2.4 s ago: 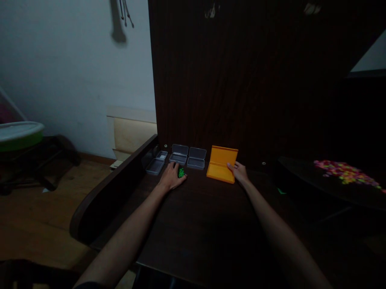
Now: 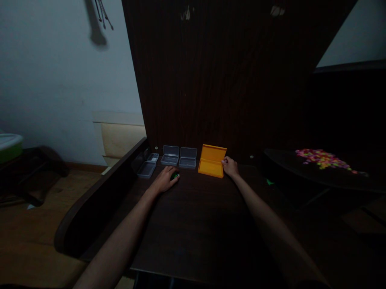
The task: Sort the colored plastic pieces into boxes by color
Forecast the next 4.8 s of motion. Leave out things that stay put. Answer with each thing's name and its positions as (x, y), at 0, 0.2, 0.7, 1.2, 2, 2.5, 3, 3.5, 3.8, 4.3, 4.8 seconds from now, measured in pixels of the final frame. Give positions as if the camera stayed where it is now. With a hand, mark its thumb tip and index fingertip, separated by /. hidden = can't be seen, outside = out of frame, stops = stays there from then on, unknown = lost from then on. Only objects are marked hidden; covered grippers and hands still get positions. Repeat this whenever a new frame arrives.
left hand: (179, 177)/(180, 173) (179, 177)/(180, 171) (179, 177)/(180, 172) (183, 181)/(185, 173) (197, 200)/(198, 187) (197, 200)/(198, 187) (195, 202)/(198, 187) (193, 205)/(197, 188) (193, 207)/(197, 189) stops
right hand: (222, 162)/(221, 163) (223, 162)/(221, 163) (223, 162)/(222, 163) (230, 164)/(229, 166) (209, 193)/(209, 177) (208, 191)/(209, 175) (220, 212)/(214, 194) stops

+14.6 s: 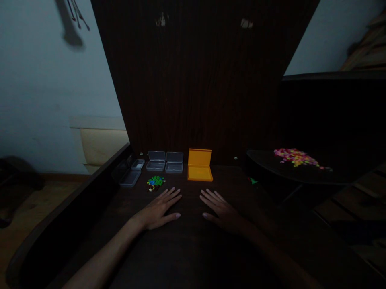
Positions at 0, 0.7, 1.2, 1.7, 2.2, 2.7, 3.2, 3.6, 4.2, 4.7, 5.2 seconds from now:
pile of green and blue plastic pieces: (156, 182) (156, 182) (156, 182) (156, 182) (158, 183) (158, 182) (159, 182) (161, 184) (168, 192) (181, 199) (192, 208)

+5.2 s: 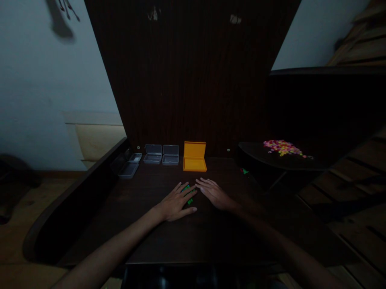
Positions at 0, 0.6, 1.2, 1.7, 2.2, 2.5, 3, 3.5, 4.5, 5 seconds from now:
left hand: (196, 212)/(199, 193) (189, 203)/(190, 179) (194, 209)/(196, 185) unknown
right hand: (201, 190)/(193, 185) (200, 190)/(193, 184) (199, 191)/(192, 183) (199, 190)/(193, 185) (199, 192)/(193, 185) (199, 191)/(193, 185) (199, 192)/(193, 185) (200, 191)/(193, 185) (198, 197)/(190, 188) (197, 203)/(188, 196)

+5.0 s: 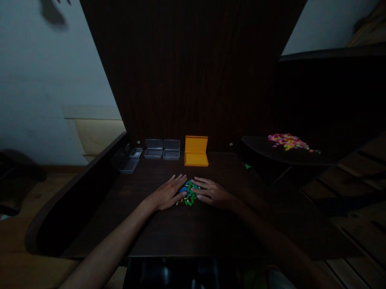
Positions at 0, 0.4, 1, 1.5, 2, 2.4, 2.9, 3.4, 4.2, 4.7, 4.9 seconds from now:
right hand: (198, 198)/(189, 191) (199, 197)/(191, 192) (199, 197)/(191, 190) (199, 196)/(191, 186) (198, 193)/(191, 183) (203, 186)/(194, 179) (202, 189)/(193, 184) (202, 189)/(193, 183) (201, 186)/(194, 175) (208, 171)/(206, 162) (206, 168)/(204, 159)

